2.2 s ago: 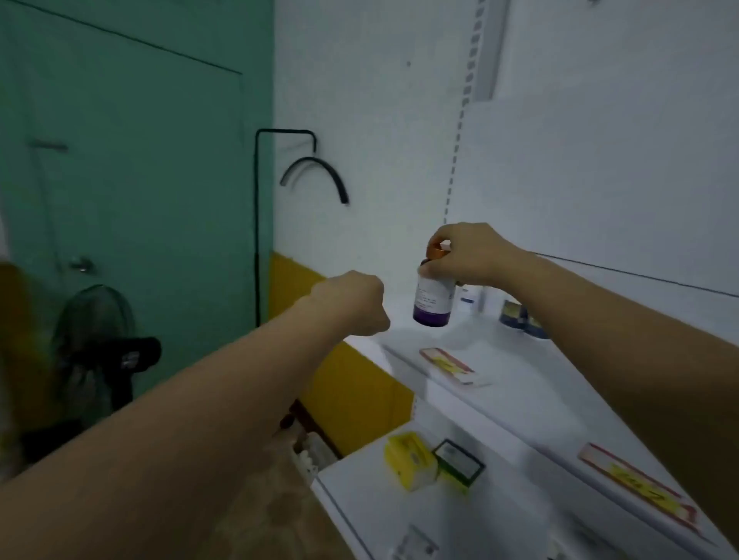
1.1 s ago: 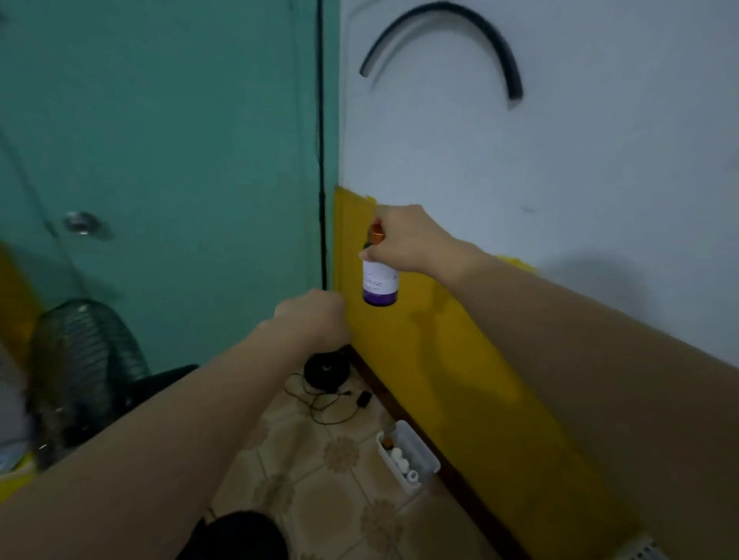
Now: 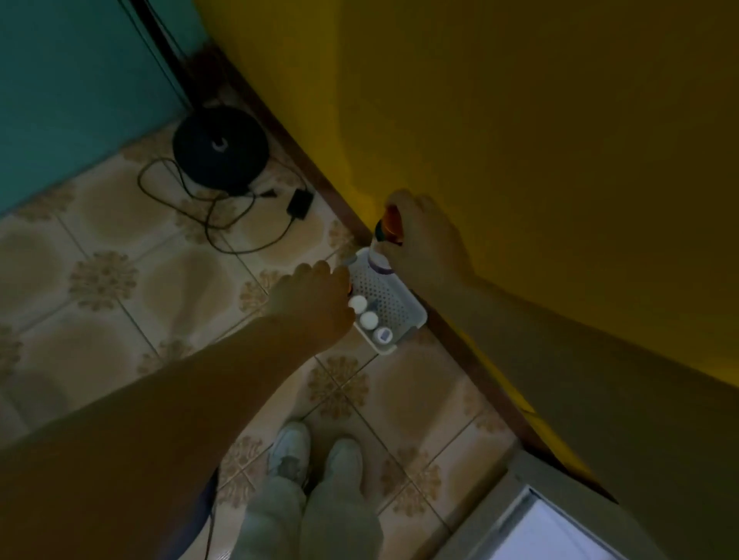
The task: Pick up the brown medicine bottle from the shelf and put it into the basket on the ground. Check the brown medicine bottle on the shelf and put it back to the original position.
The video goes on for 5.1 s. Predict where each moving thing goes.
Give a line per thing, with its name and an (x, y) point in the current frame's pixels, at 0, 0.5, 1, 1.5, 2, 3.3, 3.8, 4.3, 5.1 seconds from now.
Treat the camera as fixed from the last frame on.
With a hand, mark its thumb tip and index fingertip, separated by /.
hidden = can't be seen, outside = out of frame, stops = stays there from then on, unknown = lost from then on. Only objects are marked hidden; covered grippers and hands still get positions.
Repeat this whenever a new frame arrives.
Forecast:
brown bottle with orange cap and purple-white label: (387, 240) (359, 273) (354, 273) (350, 272) (350, 272) hidden hidden hidden hidden
left hand: (352, 299)/(338, 272) (338, 309)/(333, 289) (337, 305)/(333, 279) (333, 256)/(323, 232) unknown
right hand: (379, 235)/(389, 205) (356, 272)/(362, 252) (350, 278)/(361, 253) (342, 211)/(350, 176) unknown

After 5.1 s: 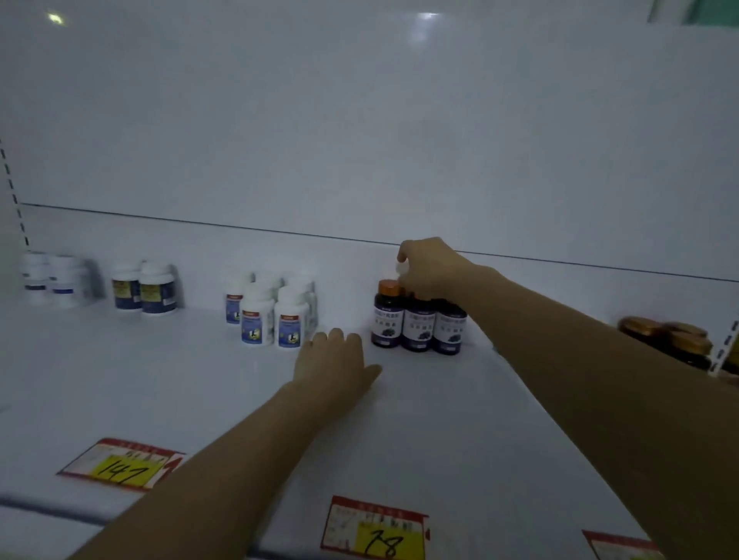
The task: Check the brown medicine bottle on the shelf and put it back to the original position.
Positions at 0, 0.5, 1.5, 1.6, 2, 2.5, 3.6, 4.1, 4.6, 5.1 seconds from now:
brown bottle with orange cap and purple-white label: (388, 314) (385, 320) (405, 253) (414, 255) (424, 266) (419, 252) (411, 257) (401, 245) (405, 253) (390, 242)
left hand: (381, 361)/(351, 346) (373, 372)/(344, 343) (412, 306)/(405, 284) (421, 310)/(414, 288) (432, 319)/(420, 297) (429, 298)/(425, 282) (431, 293)/(397, 269) (411, 292)/(389, 271) (414, 300)/(396, 278) (395, 263)/(384, 222)
right hand: (396, 276)/(403, 260) (377, 288)/(378, 285) (397, 204)/(398, 206) (401, 208)/(407, 212) (416, 215)/(420, 224) (420, 203)/(412, 205) (395, 212)/(409, 230) (395, 198)/(387, 206) (408, 216)/(397, 217) (381, 268)/(382, 210)

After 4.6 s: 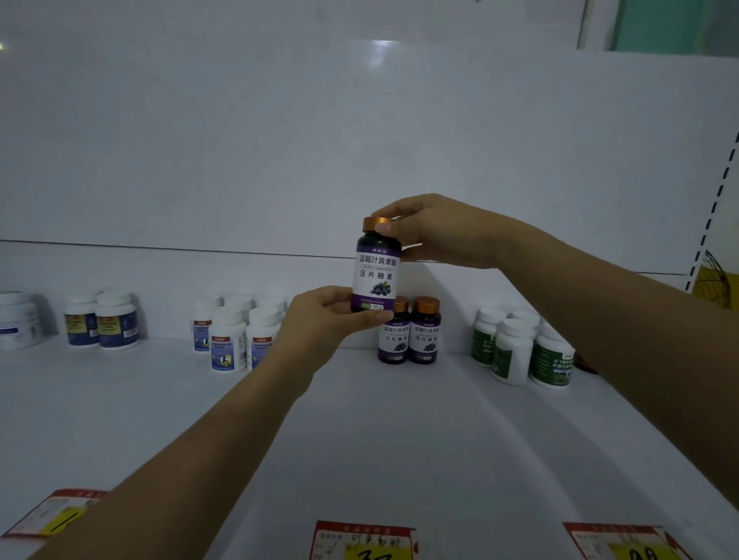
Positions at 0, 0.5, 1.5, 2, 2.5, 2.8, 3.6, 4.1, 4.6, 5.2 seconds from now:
brown bottle with orange cap and purple-white label: (376, 266) (362, 247) (387, 291) (368, 289) (346, 316) (348, 324) (373, 344) stops
brown bottle with orange cap and purple-white label: (394, 334) (394, 334) (394, 334) (394, 334) (394, 334) (394, 334) (400, 278) (413, 287) (425, 307) (412, 272)
left hand: (388, 311)/(369, 291) (367, 277)/(354, 237) (401, 299)/(388, 318) (377, 328)/(361, 297) (366, 386)/(334, 355) (364, 387)/(336, 358) (386, 368)/(358, 342) (419, 333)/(417, 314) (429, 353)/(425, 329) (428, 320)/(403, 291)
right hand: (377, 230)/(366, 231) (353, 281)/(351, 225) (374, 256)/(377, 273) (366, 253)/(366, 253) (354, 294)/(360, 288) (354, 299)/(365, 295) (387, 240)/(398, 241) (390, 236)/(416, 244) (402, 254)/(432, 265) (419, 223)/(413, 223)

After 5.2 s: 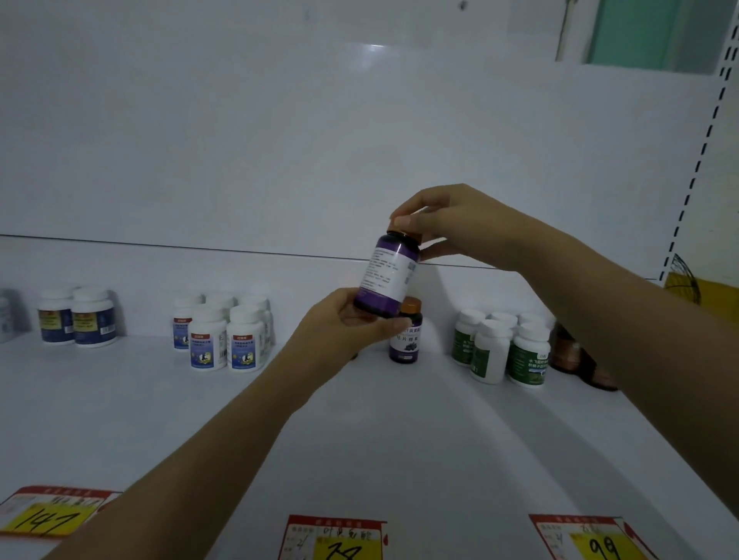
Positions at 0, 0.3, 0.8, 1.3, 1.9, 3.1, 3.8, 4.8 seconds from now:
brown bottle with orange cap and purple-white label: (388, 271) (387, 276) (392, 274) (381, 263) (388, 268) (378, 241) (383, 269) (370, 329)
left hand: (404, 319)/(381, 291) (398, 316)/(378, 294) (414, 324)/(402, 295) (400, 315)/(379, 293) (400, 326)/(392, 295) (390, 273)/(385, 274) (393, 333)/(381, 293) (363, 391)/(333, 360)
right hand: (397, 224)/(392, 224) (384, 226)/(376, 228) (393, 228)/(381, 228) (385, 224)/(378, 218) (388, 225)/(373, 219) (371, 194)/(371, 209) (384, 239)/(376, 222) (361, 307)/(368, 296)

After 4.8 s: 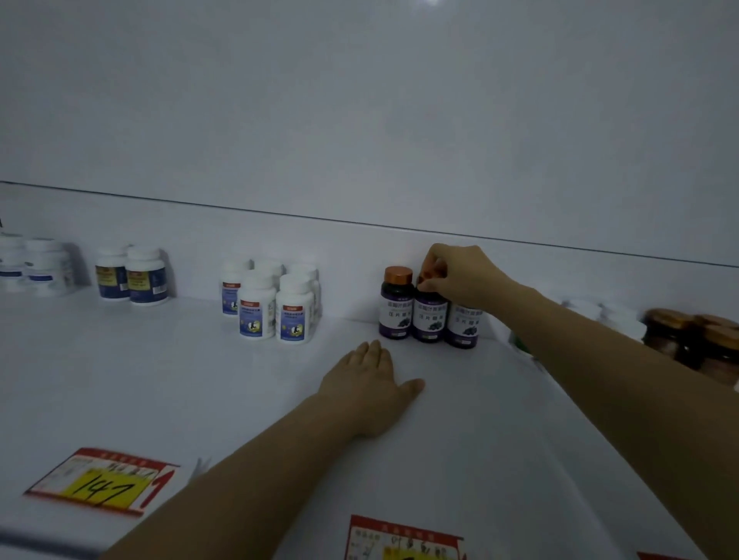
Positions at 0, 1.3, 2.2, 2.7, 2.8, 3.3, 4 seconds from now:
brown bottle with orange cap and purple-white label: (430, 309) (474, 340) stops
brown bottle with orange cap and purple-white label: (463, 320) (500, 246) (487, 238) (493, 246) (486, 245) (484, 228) (471, 224)
left hand: (420, 376)/(385, 339) (511, 343)/(469, 317) (490, 305)/(464, 268) (499, 300)/(473, 270) (496, 293)/(461, 262) (502, 285)/(460, 247) (478, 288)/(450, 238)
right hand: (418, 283)/(427, 271) (485, 197)/(482, 196) (498, 180)/(476, 176) (481, 180)/(457, 175) (470, 169)/(453, 188) (495, 157)/(463, 153) (486, 164)/(451, 156)

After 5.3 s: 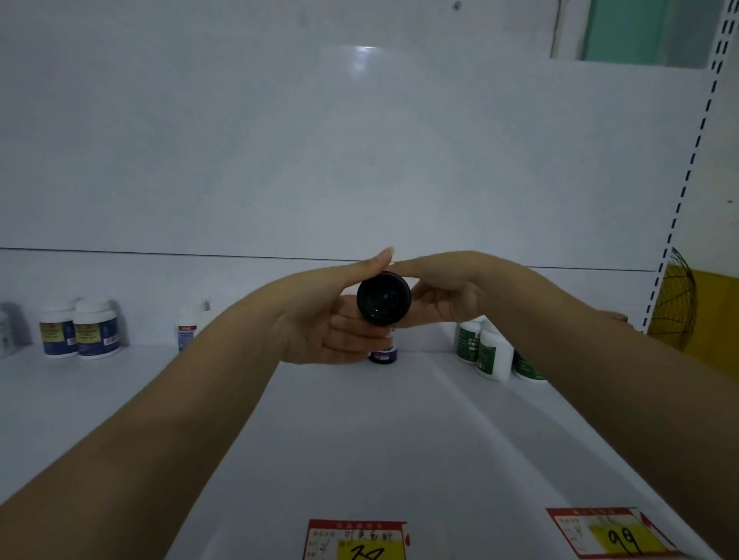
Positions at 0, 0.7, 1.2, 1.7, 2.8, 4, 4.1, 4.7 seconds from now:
brown bottle with orange cap and purple-white label: (383, 298) (397, 259) (402, 272) (410, 327) (468, 324) stops
white bottle with green label: (495, 352) (495, 352) (495, 352) (495, 352) (495, 352) (525, 303) (536, 301) (545, 305)
left hand: (399, 258)/(388, 330) (404, 308)/(386, 264) (384, 331)/(367, 300) (366, 394)/(329, 364) (507, 371)/(456, 338) (562, 346)/(532, 335) (573, 350)/(545, 336) (577, 350)/(543, 326)
right hand: (376, 272)/(392, 303) (397, 228)/(400, 201) (393, 238)/(399, 236) (403, 305)/(418, 305) (519, 298)/(512, 287) (538, 270)/(520, 268) (548, 265)/(528, 265) (563, 277)/(546, 269)

